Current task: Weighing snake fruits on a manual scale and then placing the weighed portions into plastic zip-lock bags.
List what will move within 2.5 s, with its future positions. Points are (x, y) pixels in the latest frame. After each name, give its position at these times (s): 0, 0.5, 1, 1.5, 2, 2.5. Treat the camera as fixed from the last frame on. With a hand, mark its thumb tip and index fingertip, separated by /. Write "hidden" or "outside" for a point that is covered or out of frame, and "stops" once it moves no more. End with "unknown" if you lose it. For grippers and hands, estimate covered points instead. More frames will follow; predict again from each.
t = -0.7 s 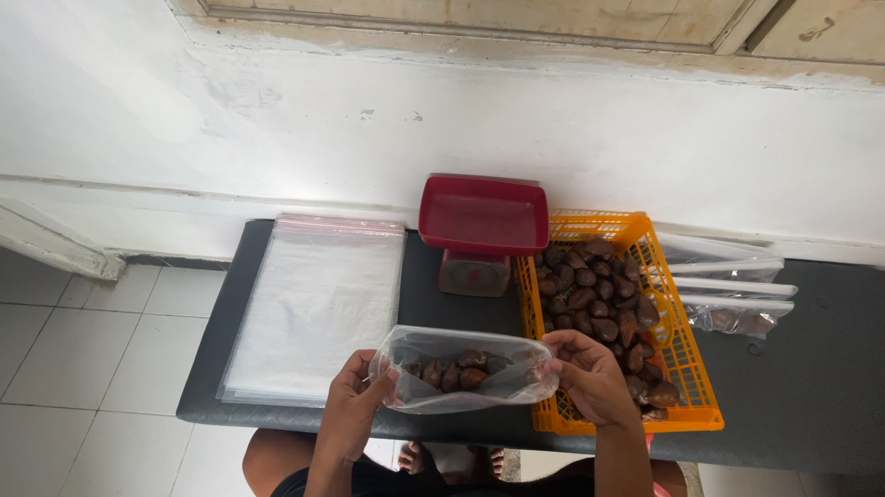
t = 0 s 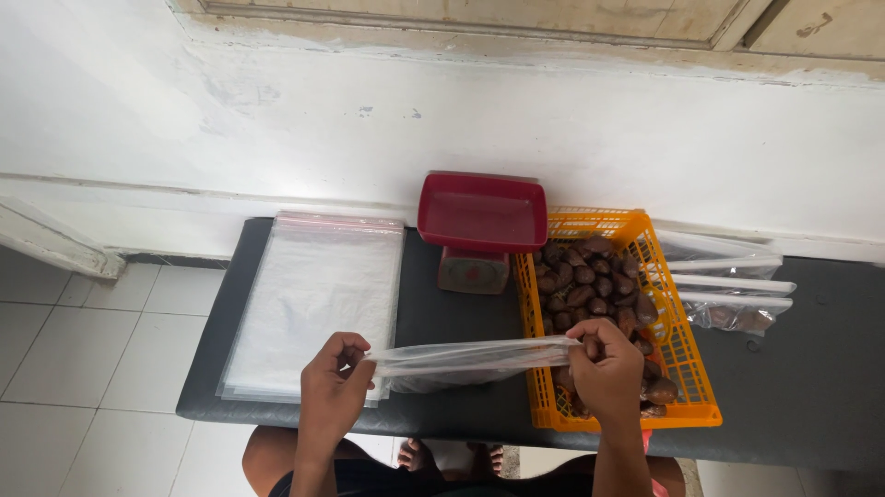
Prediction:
clear zip-lock bag with snake fruits: (467, 363) (476, 370) (475, 363) (483, 381) (479, 375) (470, 368)
left hand: (367, 366)/(371, 353) (393, 368)/(397, 366) (363, 364)/(365, 359) (389, 374)/(397, 376) (396, 373)/(394, 371) (340, 362)/(346, 360)
right hand: (576, 346)/(567, 341) (573, 352)/(560, 346) (588, 347)/(587, 340) (580, 355)/(571, 349) (578, 356)/(582, 361) (600, 343)/(605, 356)

